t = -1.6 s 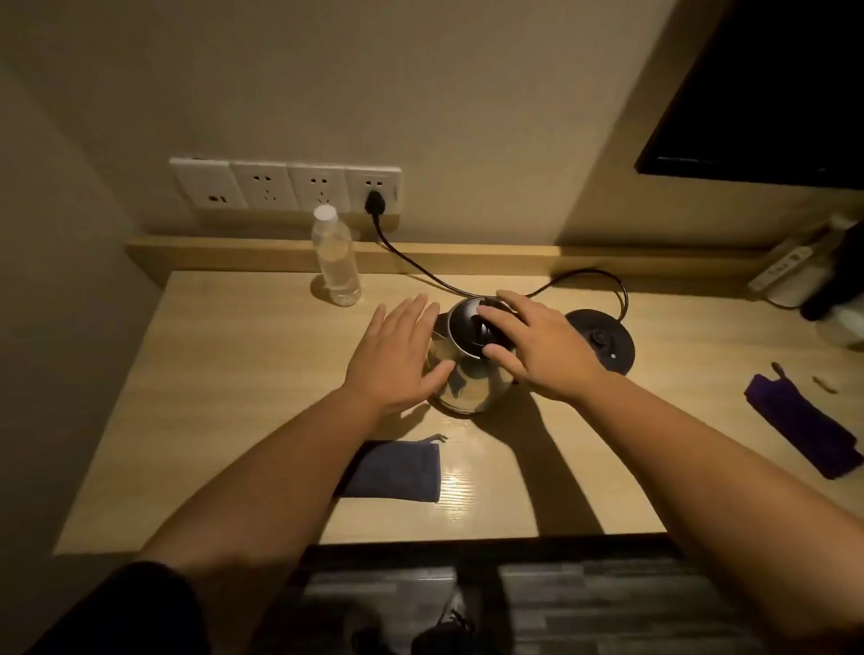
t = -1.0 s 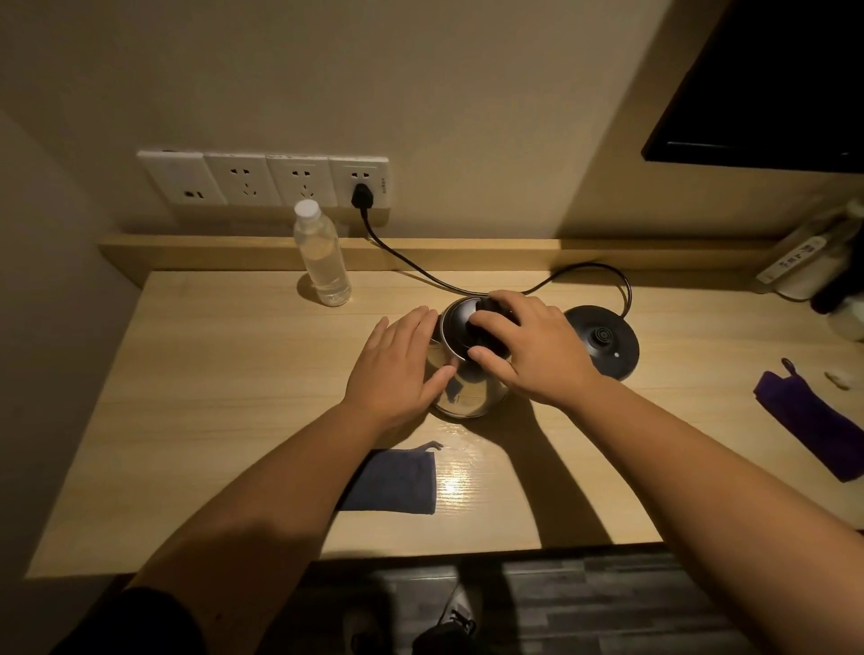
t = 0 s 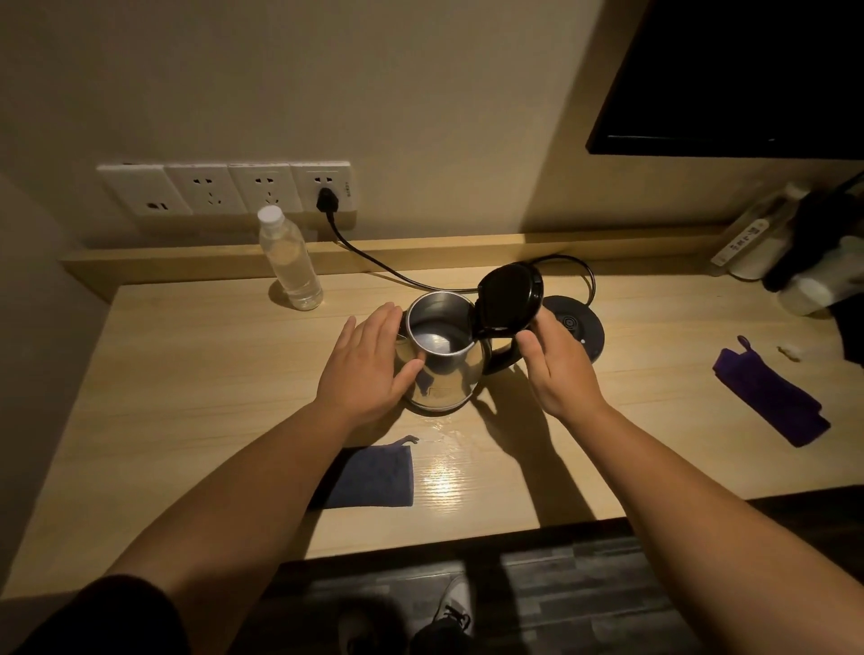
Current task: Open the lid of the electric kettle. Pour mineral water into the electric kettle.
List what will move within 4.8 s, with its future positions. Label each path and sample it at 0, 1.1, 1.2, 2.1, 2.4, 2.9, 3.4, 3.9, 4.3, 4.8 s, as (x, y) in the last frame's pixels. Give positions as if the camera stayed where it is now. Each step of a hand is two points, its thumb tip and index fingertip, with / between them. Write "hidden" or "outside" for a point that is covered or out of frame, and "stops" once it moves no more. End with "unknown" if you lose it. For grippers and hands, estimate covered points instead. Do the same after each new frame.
clear plastic water bottle: (289, 261) (289, 261) (289, 261) (289, 261) (289, 261) (284, 278) (271, 290) (294, 287) (307, 296) (317, 305)
white bottle cap: (270, 215) (270, 215) (270, 215) (270, 215) (270, 215) (271, 223) (238, 216) (274, 218) (288, 228) (301, 239)
left hand: (419, 354)/(398, 305) (358, 369)/(325, 316) (331, 368)/(291, 316) (267, 284)/(239, 240) (295, 268)/(253, 219) (298, 273)/(274, 242) (284, 289)/(267, 240) (308, 292)/(302, 236) (324, 305)/(311, 247) (332, 314)/(319, 252)
right hand: (521, 327)/(510, 313) (413, 403)/(418, 372) (377, 395)/(383, 352) (278, 247)/(302, 221) (257, 226)/(275, 205) (255, 237)/(266, 224) (244, 239)/(236, 221) (288, 247)/(260, 224) (300, 246)/(280, 227) (318, 251)/(282, 227)

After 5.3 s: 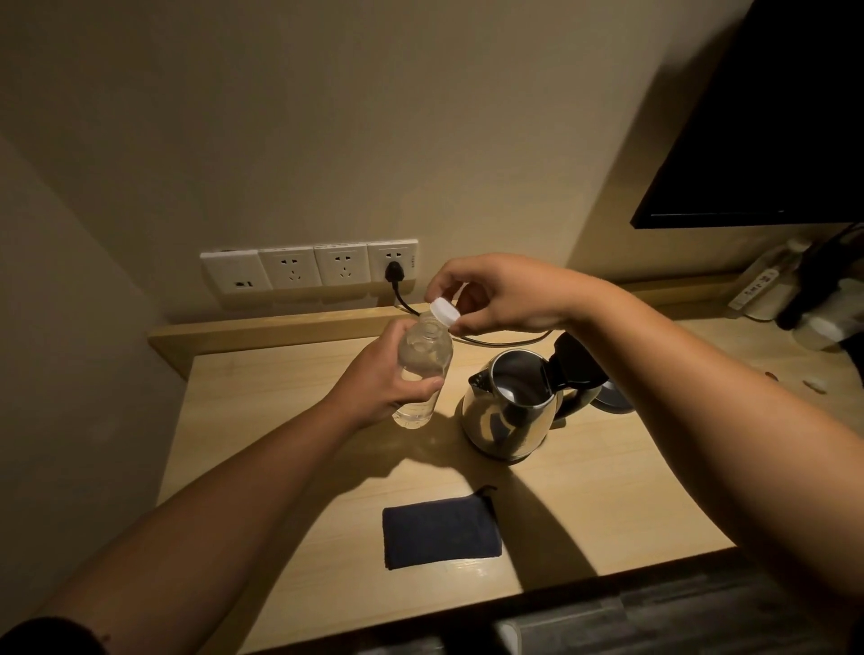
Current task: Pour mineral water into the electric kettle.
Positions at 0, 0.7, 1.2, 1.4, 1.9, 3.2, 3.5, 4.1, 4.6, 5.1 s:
clear plastic water bottle: (421, 370) (433, 374) (448, 370) (455, 366) (458, 364) (452, 358) (452, 355) stops
white bottle cap: (444, 312) (569, 466) (574, 486) (578, 482) (580, 476) (586, 470) stops
left hand: (443, 380)/(425, 325) (454, 392)/(441, 337) (465, 392)/(459, 338) (471, 392)/(470, 342) (465, 385)/(467, 344) (447, 377)/(457, 339) (443, 372)/(455, 336) (444, 372)/(459, 331) stops
right hand: (452, 327)/(428, 300) (560, 475)/(562, 453) (569, 492)/(573, 478) (572, 488)/(577, 475) (574, 479)/(579, 467) (580, 473)/(585, 459) stops

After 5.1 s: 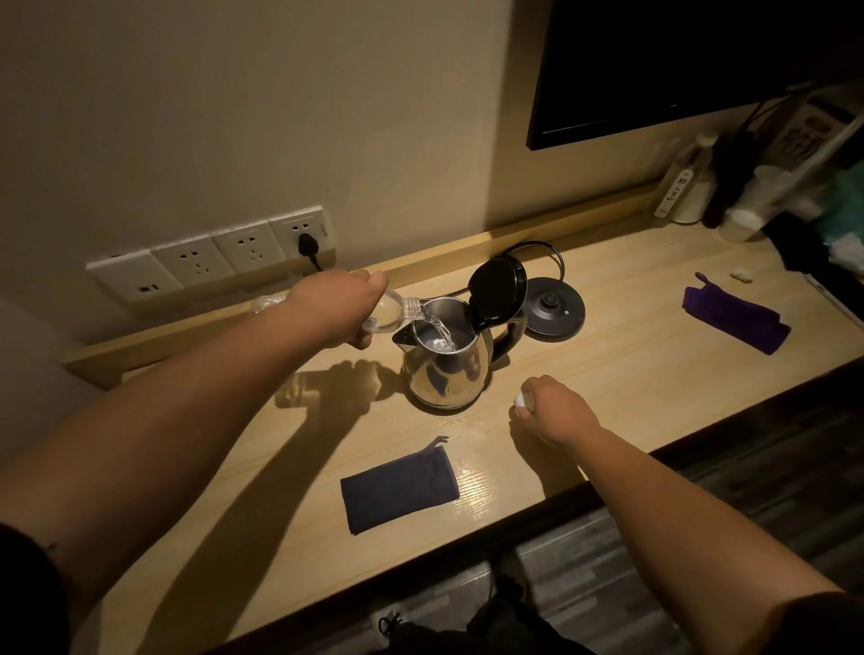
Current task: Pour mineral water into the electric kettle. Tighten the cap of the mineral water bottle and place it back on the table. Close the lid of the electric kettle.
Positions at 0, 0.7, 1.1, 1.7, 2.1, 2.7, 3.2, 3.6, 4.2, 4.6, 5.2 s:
clear plastic water bottle: (367, 312) (375, 326) (354, 337) (317, 360) (283, 368) (280, 351) (274, 330) (274, 316) (280, 308) (286, 302) (288, 304)
white bottle cap: (521, 400) (493, 347) (460, 333) (336, 292) (268, 300) (255, 278) (243, 263) (244, 261) (265, 270) stops
left hand: (360, 332)/(370, 286) (395, 340)/(379, 293) (380, 340)/(363, 296) (342, 363)/(322, 313) (309, 367)/(293, 307) (303, 349)/(283, 297) (296, 327)/(267, 284) (290, 315)/(265, 280) (298, 306)/(272, 276) (301, 306)/(277, 271) (353, 341)/(350, 324)
right hand: (517, 405)/(522, 391) (486, 355)/(490, 335) (455, 342)/(460, 319) (341, 305)/(332, 271) (284, 306)/(253, 285) (249, 292)/(266, 273) (239, 277)/(248, 263) (247, 273)/(246, 263) (272, 274)/(262, 265) (285, 272)/(273, 264) (443, 282)/(442, 277)

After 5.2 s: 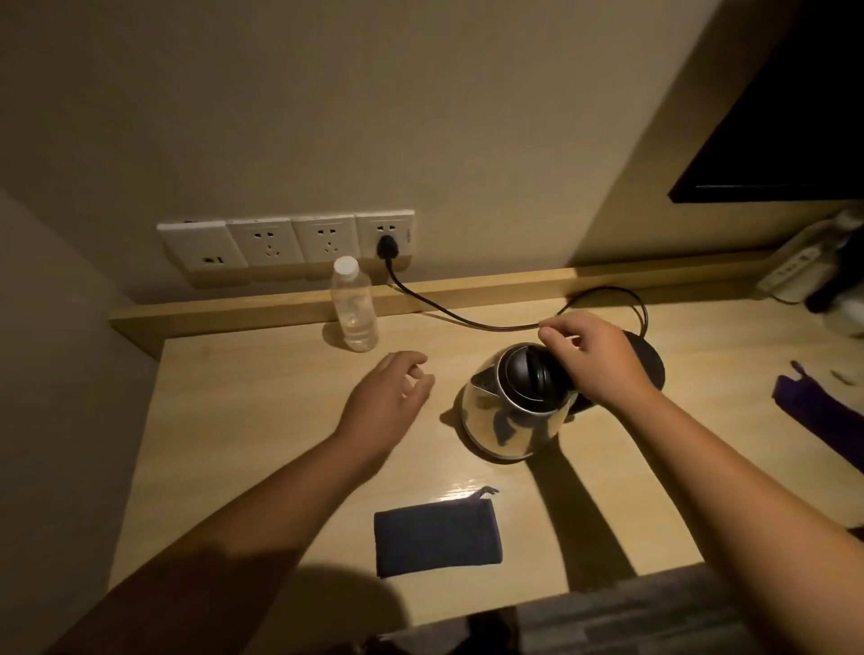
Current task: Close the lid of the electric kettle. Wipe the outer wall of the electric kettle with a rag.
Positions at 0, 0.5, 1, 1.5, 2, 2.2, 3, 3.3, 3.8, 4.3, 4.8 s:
stainless steel electric kettle: (517, 402) (516, 404) (516, 405) (519, 404) (519, 404) (519, 404) (519, 404) (519, 404) (523, 406) (493, 398) (496, 372)
dark blue rag: (437, 536) (437, 536) (437, 536) (437, 536) (450, 533) (449, 531) (461, 588) (469, 555) (463, 458) (436, 412) (452, 355)
left hand: (428, 373)/(426, 352) (484, 372)/(483, 371) (470, 380)/(463, 368) (428, 536)/(423, 506) (459, 564)/(433, 498) (467, 576)/(434, 501) (435, 632)/(443, 585) (466, 597)/(455, 535) (492, 491)/(466, 457) (461, 428)/(433, 403) (474, 371)/(435, 343)
right hand: (543, 331)/(538, 322) (532, 357)/(528, 337) (533, 359)/(531, 334) (540, 367)/(537, 334) (488, 568)/(475, 525) (477, 574)/(467, 520) (498, 640)/(477, 580) (526, 567)/(504, 520) (567, 406)/(532, 347) (522, 392)/(511, 331) (530, 346)/(528, 300)

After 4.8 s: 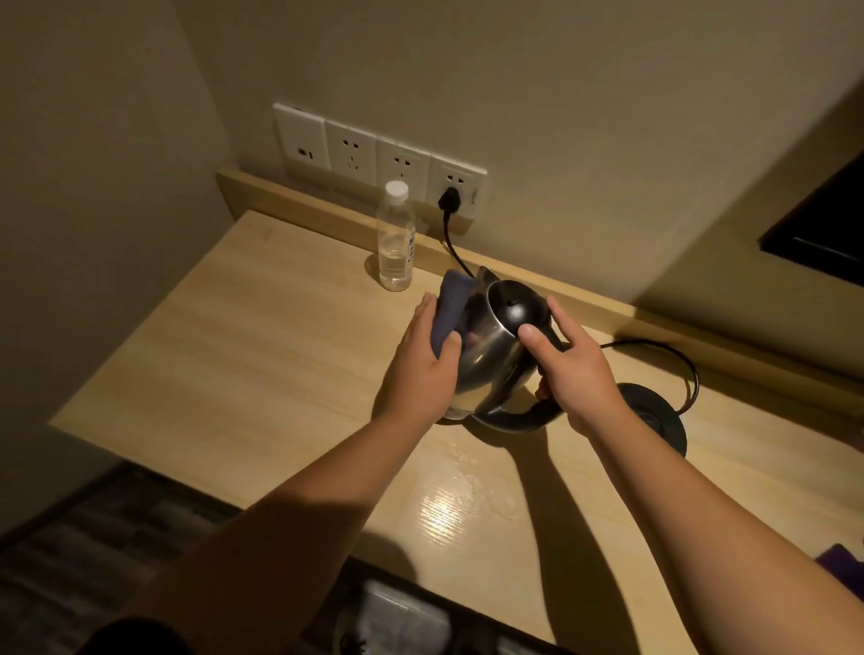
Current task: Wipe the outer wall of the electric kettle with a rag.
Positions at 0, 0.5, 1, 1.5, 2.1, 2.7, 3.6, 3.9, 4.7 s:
stainless steel electric kettle: (487, 351) (495, 350) (500, 355) (489, 350) (476, 344) (476, 338) (466, 342) (468, 347) (457, 370)
dark blue rag: (450, 311) (456, 298) (492, 297) (499, 309) (511, 305) (482, 330) (418, 350) (410, 317) (411, 352)
left hand: (456, 327)/(435, 286) (454, 306)/(447, 283) (477, 307)/(483, 289) (496, 337)/(484, 298) (505, 337)/(492, 292) (486, 372)/(464, 323) (426, 378)/(399, 336) (401, 330)/(407, 315) (420, 321)/(432, 348)
right hand: (519, 325)/(548, 290) (539, 334)/(559, 300) (538, 338)/(560, 300) (537, 329)/(557, 298) (520, 319)/(535, 290) (540, 307)/(541, 287) (532, 313)/(534, 292) (530, 313)/(534, 293) (516, 334)/(513, 305)

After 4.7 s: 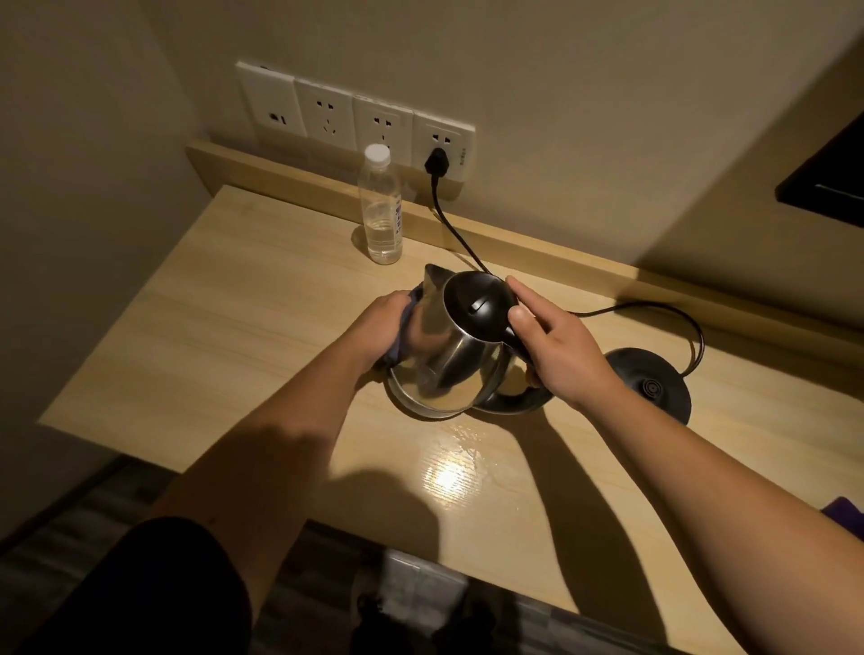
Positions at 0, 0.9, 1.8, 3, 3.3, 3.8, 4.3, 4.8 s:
stainless steel electric kettle: (452, 344) (483, 380) (501, 395) (553, 382) (547, 383) (536, 381) (535, 377) (533, 371)
dark blue rag: (404, 328) (425, 362) (404, 380) (513, 323) (571, 330) (549, 336) (545, 341) (497, 335)
left hand: (411, 295)/(425, 323) (425, 356)/(438, 363) (397, 358)/(409, 368) (500, 333)/(512, 324) (552, 345)/(552, 315) (531, 359)/(532, 320) (536, 378)/(526, 326) (491, 362)/(481, 318)
right hand: (511, 306)/(507, 274) (509, 315)/(527, 278) (482, 308)/(509, 307) (587, 293)/(588, 300) (578, 290)/(579, 301) (572, 283)/(570, 297) (575, 284)/(578, 296) (576, 283)/(578, 299)

